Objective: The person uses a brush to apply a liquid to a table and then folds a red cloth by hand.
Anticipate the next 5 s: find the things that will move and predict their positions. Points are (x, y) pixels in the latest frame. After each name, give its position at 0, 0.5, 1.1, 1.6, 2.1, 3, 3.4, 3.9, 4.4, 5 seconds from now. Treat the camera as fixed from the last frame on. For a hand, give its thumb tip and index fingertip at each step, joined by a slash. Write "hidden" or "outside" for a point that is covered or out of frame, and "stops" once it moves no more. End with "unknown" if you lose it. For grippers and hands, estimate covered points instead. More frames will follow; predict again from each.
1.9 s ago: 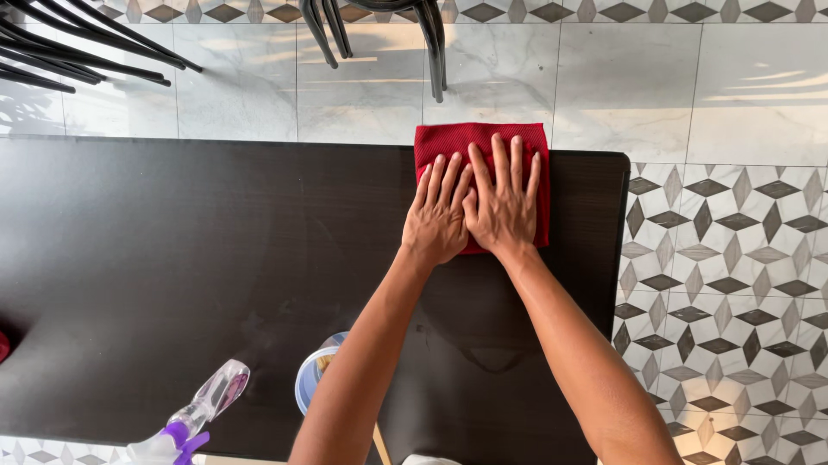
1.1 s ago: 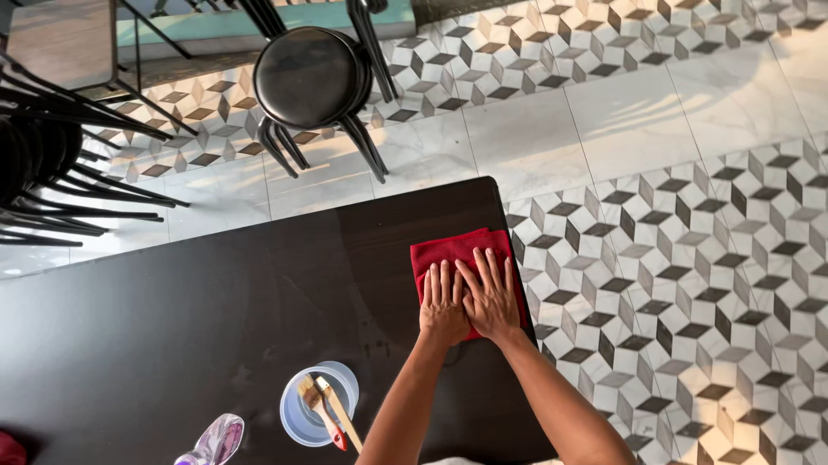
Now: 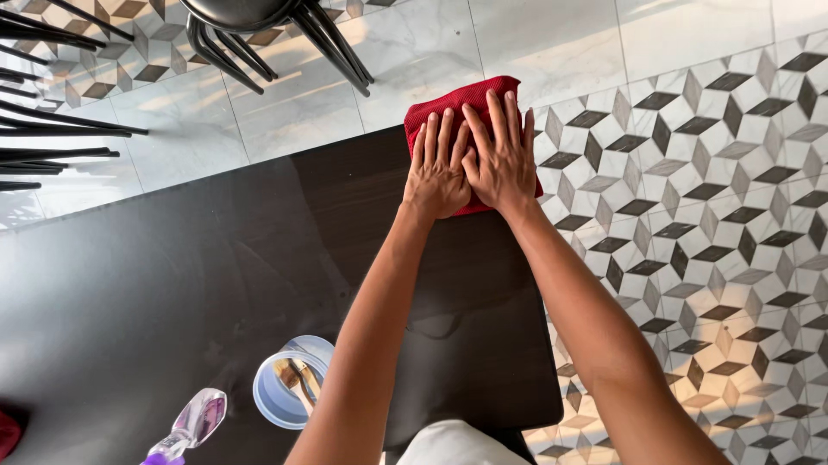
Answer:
folded red cloth: (472, 146) (482, 241) (392, 186) (378, 182) (440, 245) (476, 174) (469, 251) (391, 209) (458, 164) (479, 242)
left hand: (467, 163)/(462, 124) (476, 262)/(472, 224) (387, 208)/(380, 172) (376, 207)/(365, 172) (441, 270)/(431, 232) (473, 193)/(468, 157) (457, 270)/(456, 231) (393, 230)/(380, 195) (454, 174)/(443, 135) (475, 260)/(470, 224)
right hand: (470, 153)/(467, 108) (477, 251)/(477, 207) (381, 198)/(374, 152) (373, 196)/(361, 153) (438, 257)/(425, 219) (474, 185)/(473, 142) (457, 262)/(460, 221) (381, 224)/(369, 185) (452, 165)/(444, 121) (472, 253)/(473, 212)

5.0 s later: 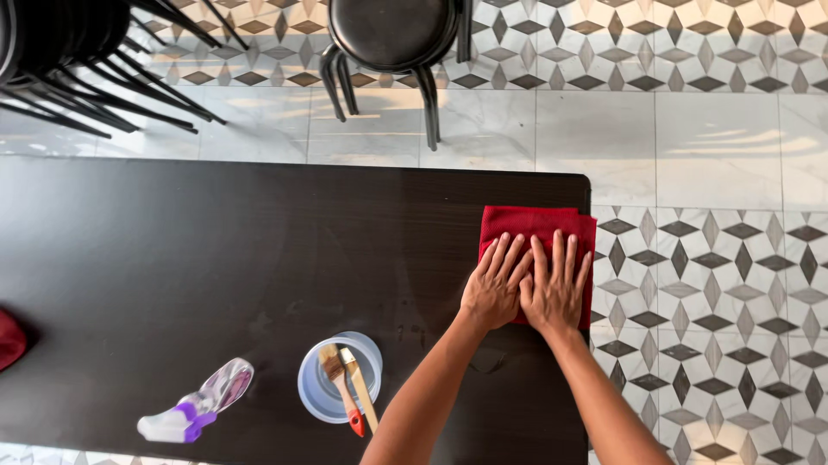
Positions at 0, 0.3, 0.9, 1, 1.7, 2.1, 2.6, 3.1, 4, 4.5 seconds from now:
folded red cloth: (536, 266) (494, 267) (495, 181) (511, 181) (538, 258) (483, 255) (461, 190) (467, 224) (493, 273) (512, 194)
left hand: (528, 281)/(531, 248) (483, 289)/(485, 254) (495, 194)/(489, 160) (508, 187)/(503, 153) (524, 273)/(528, 236) (466, 269)/(462, 233) (445, 192)/(444, 158) (459, 237)/(453, 204) (485, 288)/(478, 254) (506, 211)/(501, 179)
right hand: (526, 275)/(536, 238) (482, 276)/(489, 239) (497, 186)/(492, 150) (511, 181)/(507, 145) (531, 267)/(540, 230) (467, 267)/(471, 230) (443, 184)/(447, 151) (459, 232)/(456, 198) (487, 282)/(478, 247) (507, 201)/(501, 166)

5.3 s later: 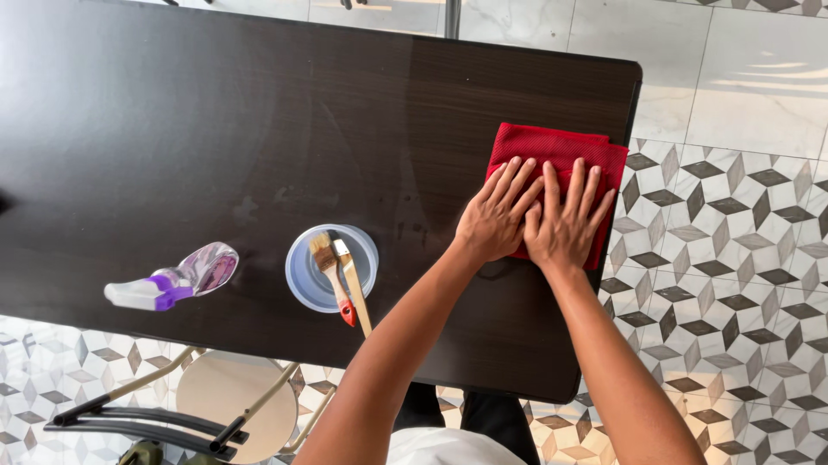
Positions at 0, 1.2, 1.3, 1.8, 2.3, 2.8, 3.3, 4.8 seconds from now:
folded red cloth: (551, 195) (489, 96) (487, 103) (515, 196) (551, 145) (565, 98) (517, 186) (507, 193)
left hand: (531, 215)/(540, 175) (472, 107)/(478, 70) (473, 107)/(477, 70) (503, 221)/(503, 181) (536, 169)/(537, 133) (552, 108)/(557, 68) (498, 204)/(503, 166) (499, 214)/(495, 174)
right hand: (536, 202)/(550, 164) (472, 89)/(484, 47) (473, 94)/(484, 55) (506, 205)/(511, 167) (545, 156)/(547, 109) (555, 98)/(565, 55) (498, 193)/(507, 153) (496, 206)/(498, 165)

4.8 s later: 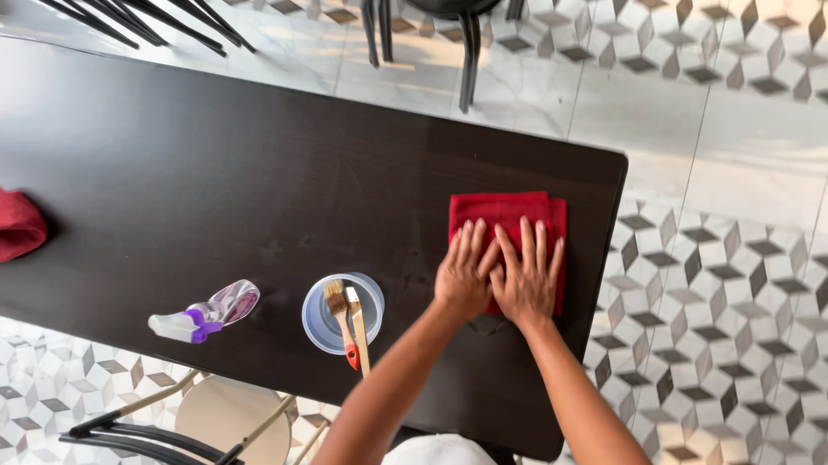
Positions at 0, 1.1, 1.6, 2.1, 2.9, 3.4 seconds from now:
folded red cloth: (507, 253) (570, 169) (543, 256) (499, 202) (491, 164) (475, 213)
left hand: (499, 271)/(497, 234) (563, 183)/(565, 149) (522, 273)/(534, 239) (480, 224)/(487, 188) (460, 214)/(466, 186) (449, 229)/(444, 227)
right hand: (496, 265)/(500, 228) (566, 179)/(574, 146) (523, 266)/(545, 231) (470, 215)/(493, 176) (499, 222)/(505, 189) (497, 245)/(499, 243)

